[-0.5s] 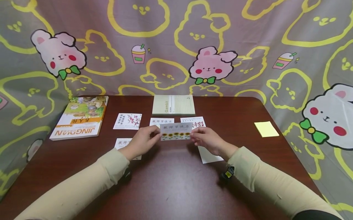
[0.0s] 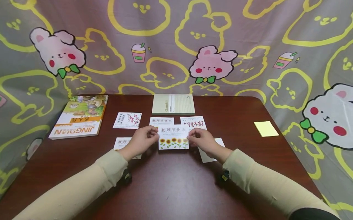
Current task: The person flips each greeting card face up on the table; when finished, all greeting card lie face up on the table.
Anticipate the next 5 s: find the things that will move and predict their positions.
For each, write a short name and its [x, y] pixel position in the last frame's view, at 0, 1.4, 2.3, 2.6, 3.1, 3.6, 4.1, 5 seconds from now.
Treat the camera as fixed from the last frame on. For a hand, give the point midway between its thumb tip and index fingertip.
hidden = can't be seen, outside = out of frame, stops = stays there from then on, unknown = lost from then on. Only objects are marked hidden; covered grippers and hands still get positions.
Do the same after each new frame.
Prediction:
sunflower greeting card: [173, 137] [169, 148] stops
left hand: [158, 134] [157, 144] [175, 132] [193, 142] [205, 161] [205, 166] [205, 166] [201, 149]
right hand: [188, 138] [184, 144] [213, 132] [223, 135] [224, 140] [223, 142] [223, 142] [222, 136]

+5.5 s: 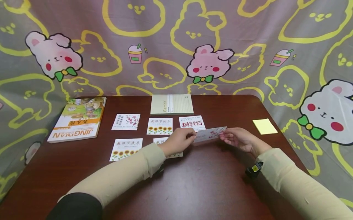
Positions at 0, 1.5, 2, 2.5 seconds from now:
pink carnation greeting card: [210, 134] [197, 118] [200, 127] [205, 136]
left hand: [197, 138] [186, 121] [186, 124] [192, 138]
right hand: [223, 132] [211, 129] [213, 131] [217, 134]

